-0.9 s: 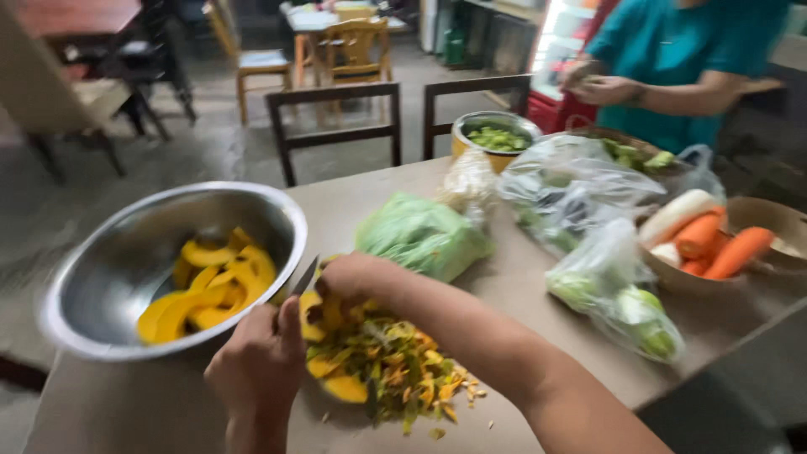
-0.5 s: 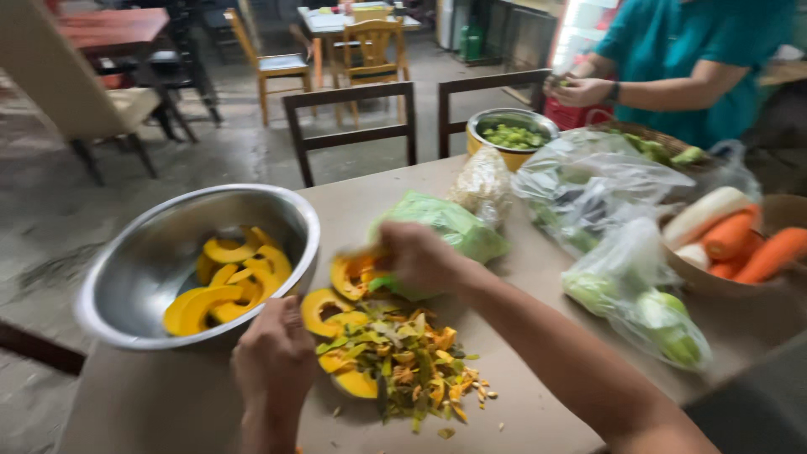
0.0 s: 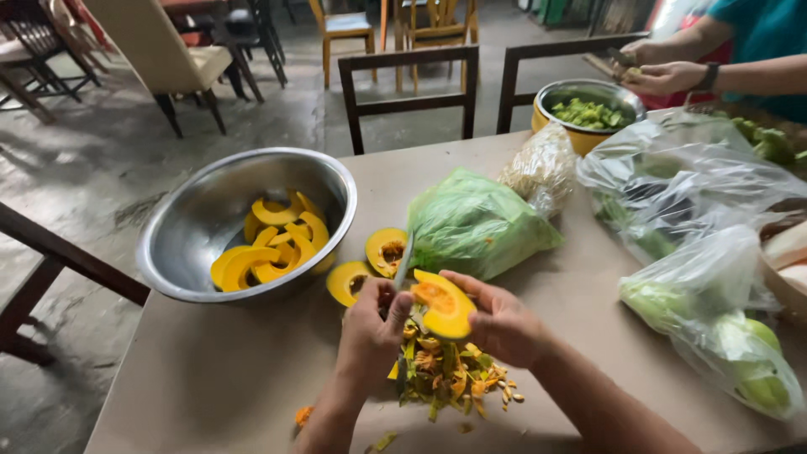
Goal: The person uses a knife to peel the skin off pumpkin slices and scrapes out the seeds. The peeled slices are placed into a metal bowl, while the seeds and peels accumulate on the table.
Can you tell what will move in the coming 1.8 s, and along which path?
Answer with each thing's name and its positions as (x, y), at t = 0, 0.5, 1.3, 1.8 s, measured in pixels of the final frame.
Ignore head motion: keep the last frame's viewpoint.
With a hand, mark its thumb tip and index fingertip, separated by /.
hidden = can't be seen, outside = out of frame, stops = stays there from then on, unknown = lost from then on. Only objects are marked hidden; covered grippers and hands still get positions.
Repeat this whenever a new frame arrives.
small kitchen knife: (402, 270) (401, 293) (423, 270) (429, 282)
pumpkin slice with seedy pulp: (443, 304) (439, 326) (465, 296) (470, 301)
left hand: (412, 295)/(400, 305) (422, 312)/(417, 317) (402, 300)/(411, 268) (421, 302)/(427, 276)
right hand: (473, 318)/(441, 277) (444, 383)/(458, 280) (482, 335)/(464, 256) (482, 342)/(474, 258)

